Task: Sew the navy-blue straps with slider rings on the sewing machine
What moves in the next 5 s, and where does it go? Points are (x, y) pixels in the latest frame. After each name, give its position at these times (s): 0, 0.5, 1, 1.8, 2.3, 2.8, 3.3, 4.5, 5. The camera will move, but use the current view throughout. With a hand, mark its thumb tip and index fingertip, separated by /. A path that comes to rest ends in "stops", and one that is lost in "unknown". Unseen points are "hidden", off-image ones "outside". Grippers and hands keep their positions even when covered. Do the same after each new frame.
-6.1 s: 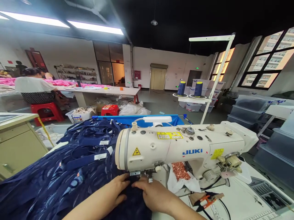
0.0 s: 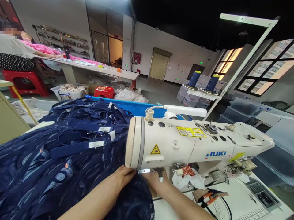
navy-blue garment with straps: (135, 199) (135, 200) (134, 201) (134, 198) (134, 198) (135, 197) (135, 194) (127, 194) (118, 179)
left hand: (125, 178)/(139, 171) (129, 179)/(142, 172) (119, 186)/(138, 173) (119, 185)/(138, 173) (121, 187)/(138, 173) (120, 189)/(137, 175) (119, 190)/(137, 174) (127, 172)/(133, 175) (113, 180)/(115, 174)

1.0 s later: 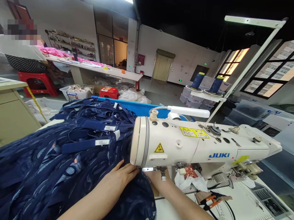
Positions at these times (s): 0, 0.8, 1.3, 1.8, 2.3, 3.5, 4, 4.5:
navy-blue garment with straps: (137, 198) (137, 196) (137, 196) (137, 194) (138, 192) (130, 191) (122, 177) (119, 190)
left hand: (122, 183)/(141, 171) (123, 182)/(141, 171) (124, 184)/(141, 171) (124, 186)/(140, 173) (122, 186)/(140, 173) (130, 170)/(135, 174) (117, 176)/(119, 171) (118, 172)/(123, 162)

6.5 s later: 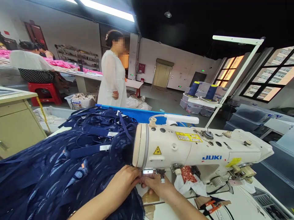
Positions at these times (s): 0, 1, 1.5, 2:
navy-blue garment with straps: (131, 206) (133, 200) (134, 198) (134, 197)

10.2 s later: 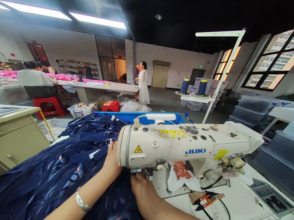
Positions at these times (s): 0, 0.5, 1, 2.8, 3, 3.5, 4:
navy-blue garment with straps: (120, 197) (120, 196) (122, 196) (129, 203) (128, 201) (129, 201) (131, 202)
right hand: (137, 187)/(130, 180) (139, 187)/(130, 179) (142, 187)/(133, 176) (144, 176)/(143, 174) (144, 176)/(143, 175) (148, 177)/(143, 174) unknown

